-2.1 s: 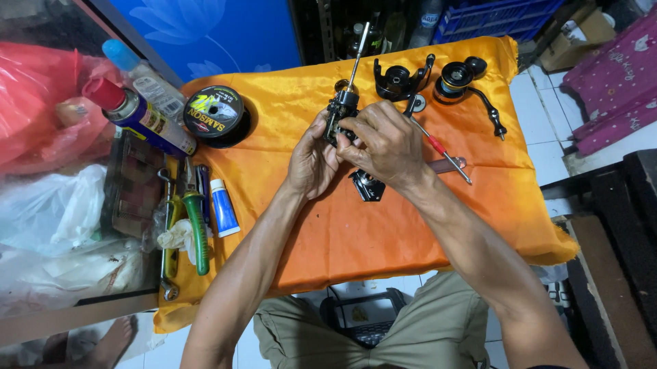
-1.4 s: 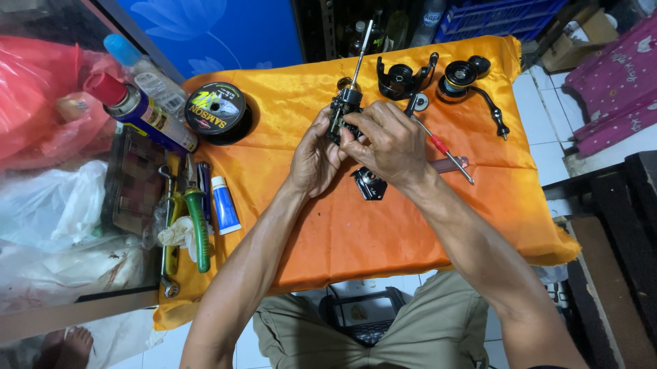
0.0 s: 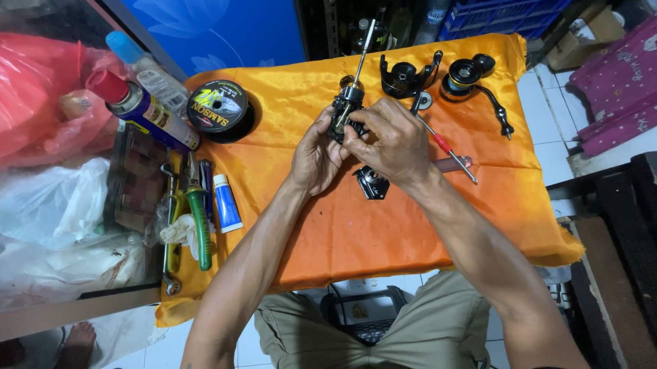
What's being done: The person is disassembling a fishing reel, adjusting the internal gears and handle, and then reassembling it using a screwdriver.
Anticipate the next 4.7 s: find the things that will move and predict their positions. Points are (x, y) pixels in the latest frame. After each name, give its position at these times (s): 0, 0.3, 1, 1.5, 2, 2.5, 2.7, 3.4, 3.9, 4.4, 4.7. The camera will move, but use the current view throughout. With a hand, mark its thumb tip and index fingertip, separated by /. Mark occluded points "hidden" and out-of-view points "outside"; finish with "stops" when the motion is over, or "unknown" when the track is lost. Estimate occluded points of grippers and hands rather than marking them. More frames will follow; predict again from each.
black fishing reel body with shaft: (346, 112) (346, 112) (346, 113) (345, 113) (347, 112) (347, 113) (346, 113) (347, 112) (348, 112) (330, 109) (324, 105)
small metal slider block: hidden hidden hidden hidden hidden hidden hidden hidden (350, 125) (359, 119) (381, 112)
left hand: (326, 119)/(341, 101) (326, 119)/(341, 103) (326, 119)/(342, 102) (327, 117)/(342, 100) (335, 125)/(345, 101) (334, 129)/(341, 93) (334, 136)/(339, 86) (337, 139)/(337, 83) (340, 140)/(341, 87) (320, 127)/(312, 78) (318, 126)/(309, 79)
right hand: (349, 124)/(353, 117) (344, 127)/(349, 121) (344, 131)/(343, 121) (342, 131)/(339, 121) (345, 130)/(341, 119) (343, 127)/(344, 116) (343, 128)/(343, 115) (344, 129)/(342, 117) (345, 129)/(348, 119) (363, 122)/(355, 113) (387, 114)/(374, 107)

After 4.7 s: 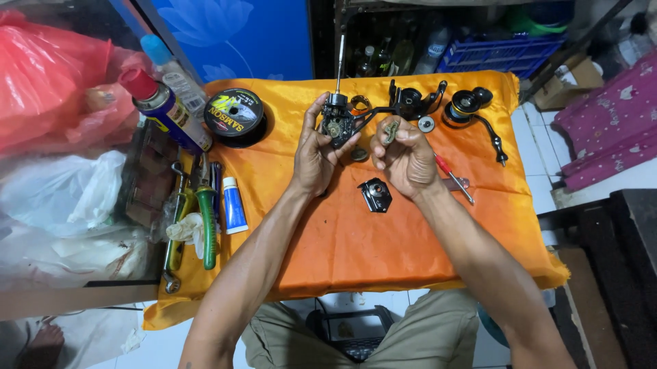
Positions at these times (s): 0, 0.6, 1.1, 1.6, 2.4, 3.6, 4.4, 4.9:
black fishing reel body with shaft: (337, 121) (343, 126) (348, 131) (348, 129) (347, 130) (333, 128) (331, 131) (337, 130)
small metal slider block: (390, 131) (358, 143) (360, 139) (369, 131) (367, 134) hidden (322, 164) (330, 167)
left hand: (330, 139)/(324, 96) (332, 140)/(332, 97) (338, 143)/(342, 103) (335, 142)/(340, 102) (334, 142)/(339, 101) (319, 132)/(325, 100) (307, 121)/(328, 95) (318, 126)/(336, 98)
right hand: (396, 134)/(384, 126) (361, 149)/(361, 138) (361, 141)/(360, 134) (374, 134)/(369, 125) (370, 137)/(368, 125) (340, 170)/(333, 160) (328, 169)/(321, 157) (336, 153)/(337, 144)

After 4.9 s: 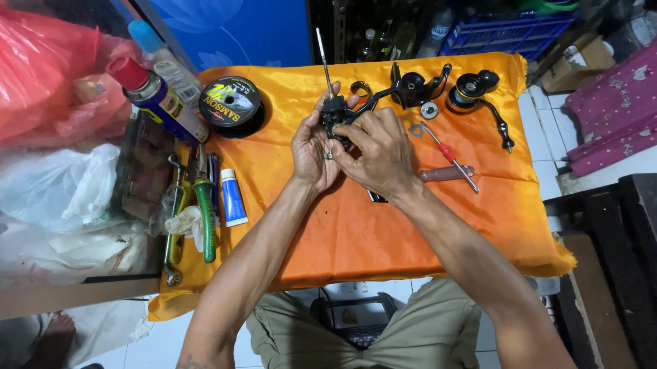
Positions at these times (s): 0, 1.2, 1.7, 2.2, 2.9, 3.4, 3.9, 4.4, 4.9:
small metal slider block: (330, 156) (330, 155) (328, 154) (327, 154) (328, 155) (329, 155) (333, 158) (332, 159) (352, 133)
thin metal guide pin: hidden (329, 145) (321, 149) (313, 152) (320, 144) (315, 144) (312, 145) (310, 143) (315, 147)
left hand: (317, 113)/(335, 84) (297, 112)/(332, 85) (267, 115)/(329, 80) (261, 114)/(333, 82) (265, 118)/(335, 83) (261, 114)/(338, 81) (261, 117)/(334, 80) (257, 119)/(327, 82) (263, 118)/(336, 85)
right hand: (336, 141)/(337, 132) (339, 144)/(329, 136) (321, 155)/(317, 148) (334, 154)/(332, 144) (327, 153)/(330, 152) (330, 154)/(330, 148) (334, 162)/(330, 150) (339, 160)/(327, 149) (352, 145)/(335, 136)

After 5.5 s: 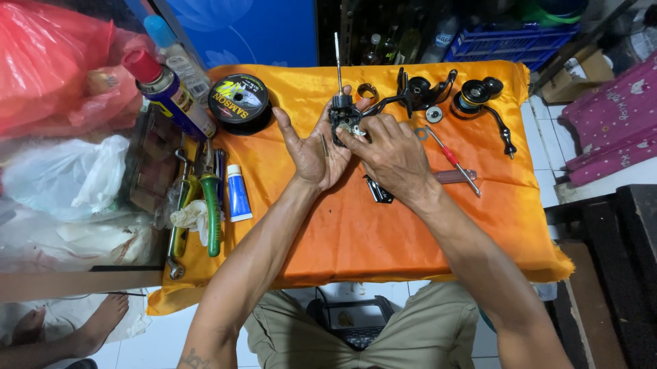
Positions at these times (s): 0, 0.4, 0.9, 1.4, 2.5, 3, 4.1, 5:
left hand: (271, 117)/(346, 88) (270, 115)/(351, 88) (272, 115)/(355, 90) (275, 114)/(357, 91) (279, 114)/(355, 91) (284, 115)/(361, 94) stops
right hand: (357, 138)/(344, 134) (355, 139)/(352, 116) (352, 136)/(352, 109) (353, 135)/(353, 107) (351, 146)/(352, 123) (354, 146)/(351, 136) stops

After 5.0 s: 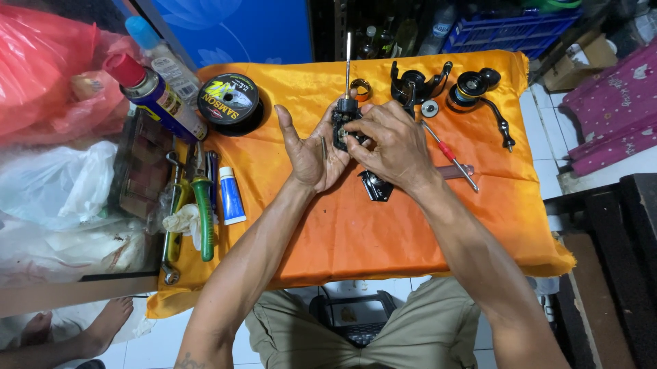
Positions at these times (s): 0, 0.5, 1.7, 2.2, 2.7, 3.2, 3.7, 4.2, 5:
thin metal guide pin: (324, 149) (324, 148) (320, 147) (323, 148) (324, 147) (324, 146) (324, 145) (327, 147) (356, 122)
right hand: (349, 136)/(347, 130) (347, 137)/(346, 131) (347, 137)/(346, 123) (347, 134)/(345, 126) (346, 136)/(346, 131) (347, 134)/(343, 127) (328, 150)/(325, 132) (331, 154)/(324, 135) (354, 125)/(358, 116)

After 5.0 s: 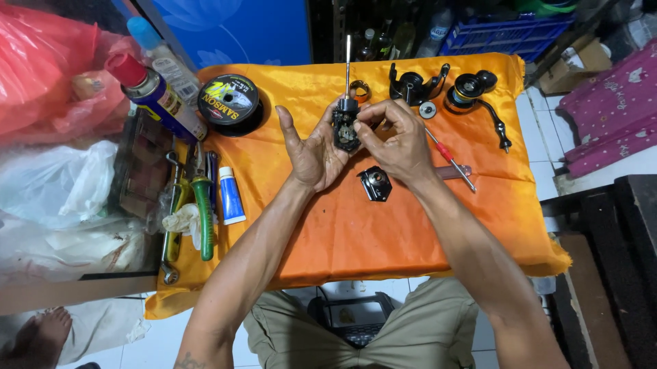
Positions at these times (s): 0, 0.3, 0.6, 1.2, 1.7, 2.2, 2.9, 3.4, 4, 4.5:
black fishing reel body with shaft: (347, 125) (351, 127) (351, 127) (347, 126) (348, 126) (356, 134) (351, 127) (348, 127) (357, 116) (367, 111)
thin metal guide pin: (355, 122) (352, 121) (352, 120) (358, 118) (364, 113) (354, 112) hidden hidden (338, 98) (350, 108)
left hand: (273, 110)/(355, 85) (276, 110)/(361, 88) (278, 109)/(363, 91) (321, 100)/(358, 90) (332, 110)/(330, 96) (348, 116)/(358, 114) (338, 109)/(345, 108) (327, 108)/(334, 109) (333, 103)/(337, 106) (345, 112)/(344, 108)
right hand: (354, 125)/(357, 116) (352, 128)/(357, 121) (352, 126)/(356, 119) (359, 122)/(360, 115) (368, 113)/(371, 106) (364, 114)/(364, 108) (345, 153)/(359, 118) (335, 152)/(350, 120) (349, 140)/(361, 114) (361, 123)/(369, 115)

